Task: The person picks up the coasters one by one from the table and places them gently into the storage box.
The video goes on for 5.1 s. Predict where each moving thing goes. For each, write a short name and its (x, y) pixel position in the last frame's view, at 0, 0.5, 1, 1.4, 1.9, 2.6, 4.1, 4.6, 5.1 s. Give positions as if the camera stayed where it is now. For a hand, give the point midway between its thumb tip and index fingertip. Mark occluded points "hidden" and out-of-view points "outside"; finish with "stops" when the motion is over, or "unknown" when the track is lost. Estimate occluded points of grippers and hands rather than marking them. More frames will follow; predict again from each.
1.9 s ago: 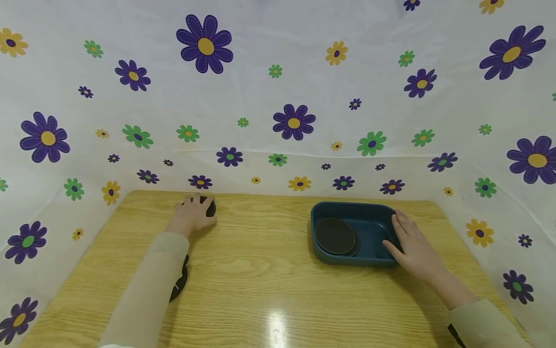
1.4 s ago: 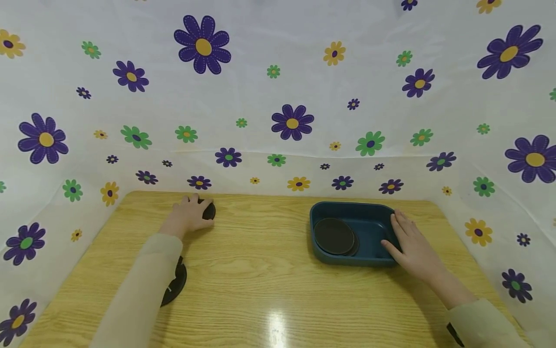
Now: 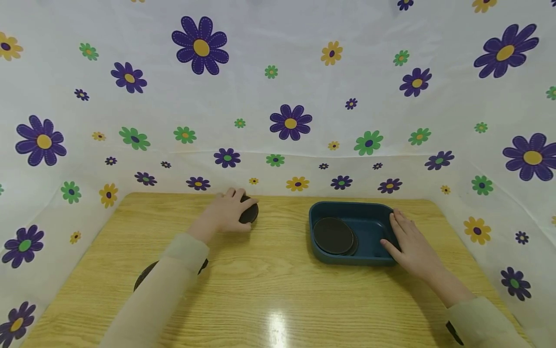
round black coaster: (242, 210) (268, 213) (292, 219) (308, 223) (323, 223) (342, 231) (338, 236) stops
left hand: (257, 211) (282, 216) (305, 223) (320, 228) (336, 227) (356, 233) (331, 231) (314, 237) (292, 250)

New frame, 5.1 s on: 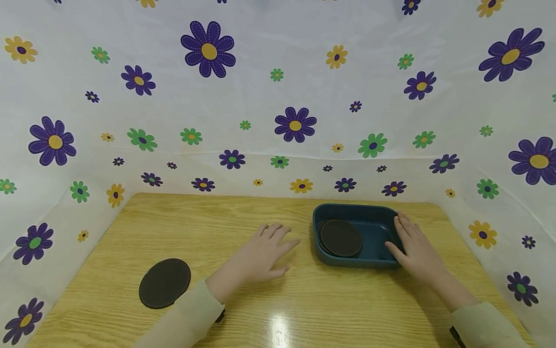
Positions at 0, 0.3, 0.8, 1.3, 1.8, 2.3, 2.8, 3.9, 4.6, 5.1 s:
round black coaster: (165, 283) (165, 283) (165, 283) (165, 283) (165, 283) (165, 283) (166, 284) (171, 280) (201, 269) (228, 261)
left hand: (296, 251) (283, 261) (261, 269) (236, 275) (217, 279) (202, 282) (198, 282) (199, 277) (225, 268) (250, 261)

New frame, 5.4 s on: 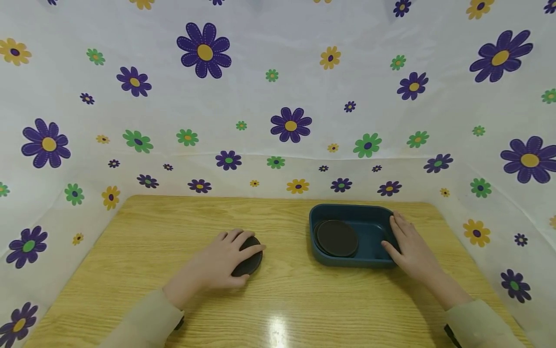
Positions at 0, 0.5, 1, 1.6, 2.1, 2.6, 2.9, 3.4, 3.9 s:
round black coaster: (241, 257) (270, 251) (291, 242) (315, 229) (328, 226) (338, 229) (339, 233) stops
left hand: (261, 258) (288, 254) (309, 246) (329, 234) (342, 231) (353, 230) (355, 233) (352, 233) (342, 233)

